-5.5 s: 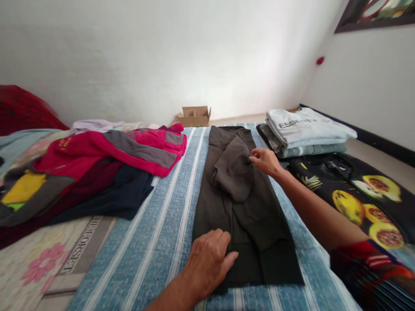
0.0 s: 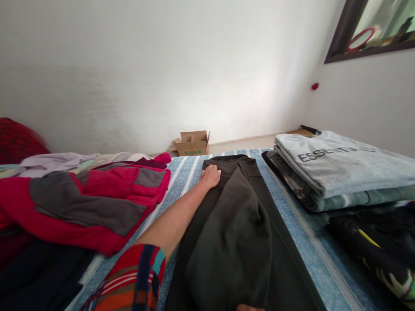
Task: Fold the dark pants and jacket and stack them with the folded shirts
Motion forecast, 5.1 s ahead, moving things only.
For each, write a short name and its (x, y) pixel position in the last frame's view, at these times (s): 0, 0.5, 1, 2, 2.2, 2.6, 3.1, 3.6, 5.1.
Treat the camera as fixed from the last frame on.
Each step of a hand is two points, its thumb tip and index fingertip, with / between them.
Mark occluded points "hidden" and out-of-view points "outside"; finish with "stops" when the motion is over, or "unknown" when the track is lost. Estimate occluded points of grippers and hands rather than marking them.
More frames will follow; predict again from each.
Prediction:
dark olive sweatshirt: (237, 233) (236, 237) (234, 236) (239, 241) (240, 241) (242, 243) (242, 244) (244, 244) (234, 240)
left hand: (219, 170)/(217, 171) (228, 172)/(224, 169) (221, 187)/(220, 180) (224, 188)/(222, 185) (225, 188)/(223, 186) (236, 200)/(233, 197) (231, 201)/(235, 199) (222, 206)/(227, 204) (227, 212)/(229, 213)

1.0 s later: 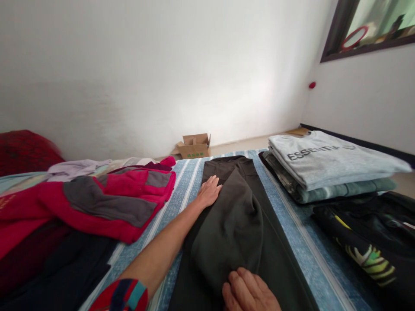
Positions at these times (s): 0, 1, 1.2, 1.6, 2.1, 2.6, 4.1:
left hand: (221, 185)/(220, 180) (224, 187)/(222, 184) (224, 186)/(223, 184) (234, 196)/(232, 194) (229, 197)/(233, 195) (222, 201)/(226, 199) (226, 207)/(228, 208)

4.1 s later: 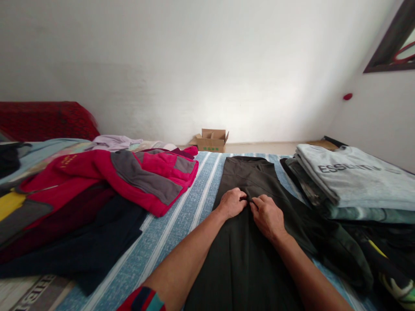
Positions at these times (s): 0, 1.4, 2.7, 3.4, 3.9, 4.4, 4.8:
dark olive sweatshirt: (250, 225) (258, 227) (257, 238) (260, 232) (260, 233) (257, 240) (258, 256)
left hand: (245, 202)/(247, 203) (243, 199)/(250, 198) (255, 207)/(250, 197) (241, 189)/(242, 188) (238, 192)/(238, 188) (235, 201)/(230, 200) (228, 233)/(219, 240)
right hand: (252, 203)/(252, 206) (312, 227)/(319, 223) (295, 236)/(283, 239) (238, 272)/(231, 282) (230, 278)/(220, 278) (222, 276)/(213, 270) (280, 249)/(277, 242)

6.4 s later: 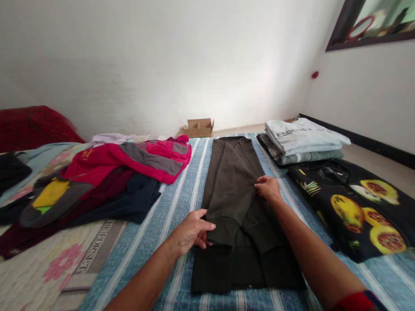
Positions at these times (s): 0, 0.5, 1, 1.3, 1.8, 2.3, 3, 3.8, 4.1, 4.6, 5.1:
left hand: (217, 225)/(209, 212) (218, 230)/(210, 212) (213, 220)/(214, 208) (225, 231)/(225, 223) (236, 199)/(231, 187) (237, 203)/(231, 189) (238, 203)/(232, 189) (232, 220)/(229, 203) (214, 214)/(211, 205) (215, 213)/(213, 205) (210, 215)/(210, 205)
right hand: (256, 186)/(256, 183) (253, 198)/(248, 195) (245, 223)/(234, 225) (244, 234)/(232, 234) (238, 244)/(232, 244) (248, 249)/(236, 246) (245, 200)/(245, 188) (252, 198)/(251, 190) (268, 211)/(264, 205) (261, 260)/(251, 246) (241, 267)/(231, 243)

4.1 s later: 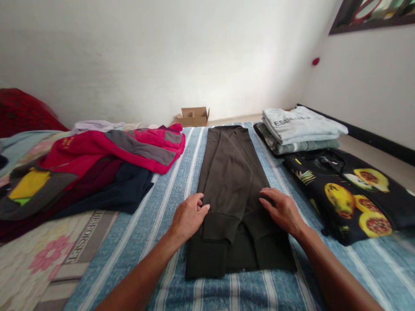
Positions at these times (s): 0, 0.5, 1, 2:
dark olive sweatshirt: (233, 185) (233, 187) (232, 189) (227, 173)
left hand: (207, 204)/(205, 195) (209, 203)/(207, 195) (204, 205)/(203, 196) (224, 201)/(223, 186)
right hand: (261, 200)/(258, 194) (253, 247)/(244, 234) (234, 254)/(224, 232) (221, 195)/(217, 183)

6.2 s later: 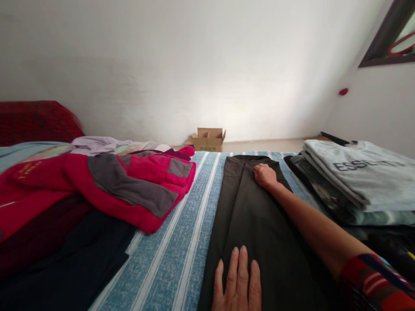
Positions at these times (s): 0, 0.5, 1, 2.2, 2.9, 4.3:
dark olive sweatshirt: (258, 226) (255, 226) (257, 230) outside stops
right hand: (255, 168)/(254, 171) (256, 170)/(252, 171) (238, 198)/(241, 185) outside/(280, 280) outside outside

